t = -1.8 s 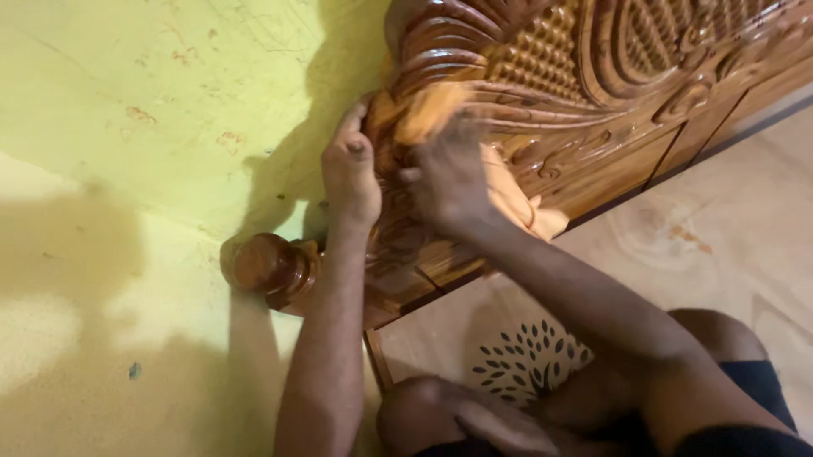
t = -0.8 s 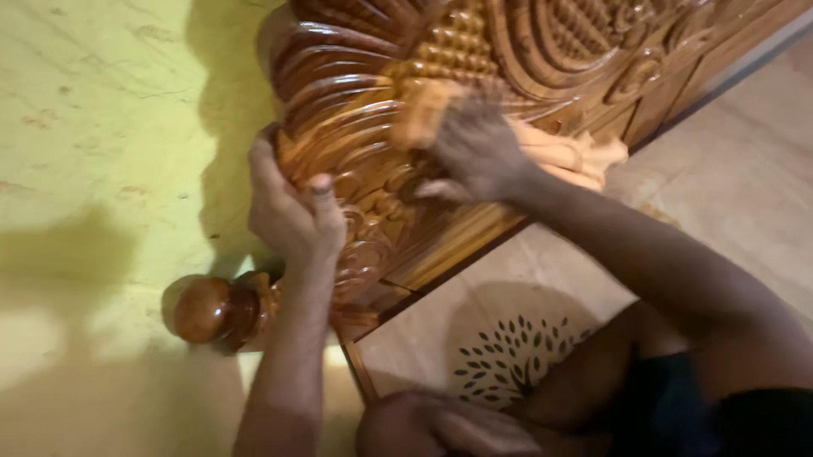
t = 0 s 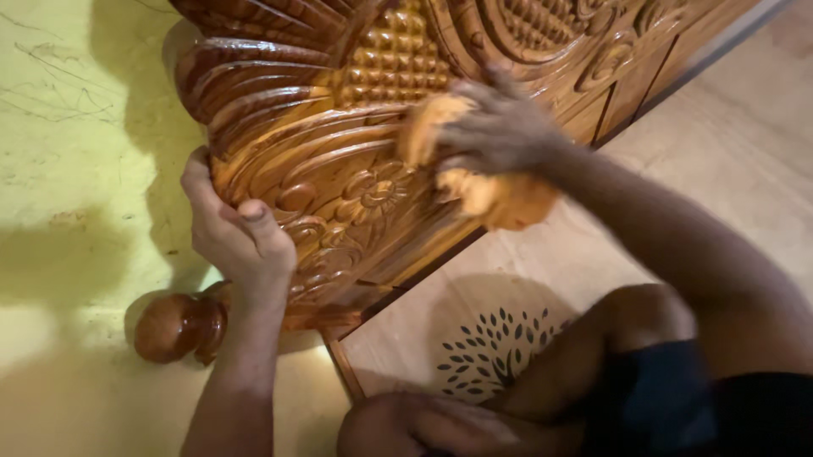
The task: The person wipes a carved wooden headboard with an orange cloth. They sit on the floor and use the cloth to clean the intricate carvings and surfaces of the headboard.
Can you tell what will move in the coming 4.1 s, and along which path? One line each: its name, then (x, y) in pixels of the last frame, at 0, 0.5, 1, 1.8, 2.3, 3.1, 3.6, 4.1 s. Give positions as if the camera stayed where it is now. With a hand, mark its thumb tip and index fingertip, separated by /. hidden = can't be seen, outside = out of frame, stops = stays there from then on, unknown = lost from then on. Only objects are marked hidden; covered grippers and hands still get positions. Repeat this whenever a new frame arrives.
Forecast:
orange cloth: (476, 184) (475, 137) (459, 114) (359, 270) (369, 219) (513, 182) (418, 241) (530, 192)
left hand: (250, 206)/(217, 150) (244, 216)/(222, 155) (232, 206)/(217, 147) (149, 228)/(212, 139) (161, 220)/(216, 161) (196, 202)/(235, 209) (200, 169)/(219, 166) (195, 161)/(202, 156)
right hand: (451, 182)/(425, 133) (379, 201)/(343, 153) (378, 185)/(357, 144) (286, 249)/(251, 207) (305, 193)/(274, 153) (536, 47)/(551, 41) (443, 130)/(437, 121) (485, 132)/(481, 116)

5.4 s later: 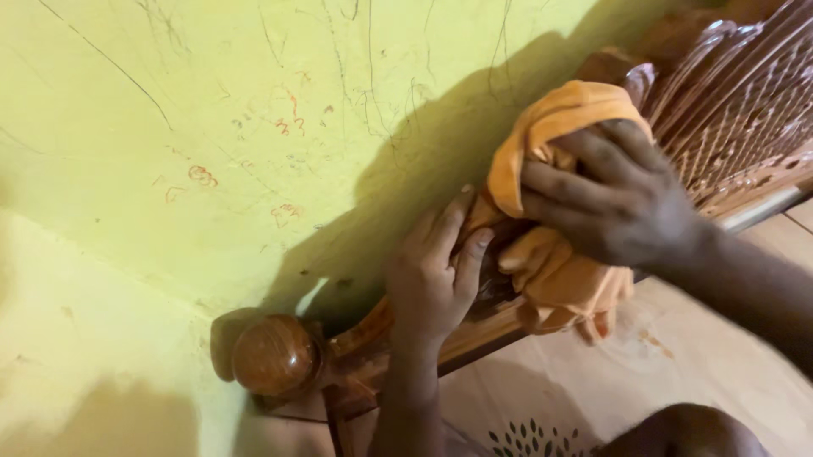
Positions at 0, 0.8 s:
orange cloth: (559, 216) (574, 272)
left hand: (491, 230)/(470, 189) (593, 175)/(527, 89)
right hand: (532, 182)/(513, 169) (547, 191)/(556, 190)

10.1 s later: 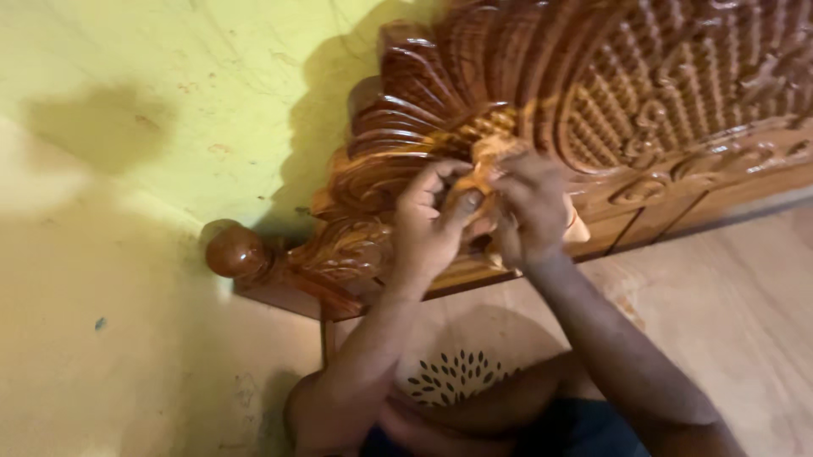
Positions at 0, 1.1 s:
orange cloth: (489, 184) (429, 182)
left hand: (476, 193)/(470, 171) (326, 108)/(345, 143)
right hand: (500, 188)/(504, 170) (410, 97)/(410, 103)

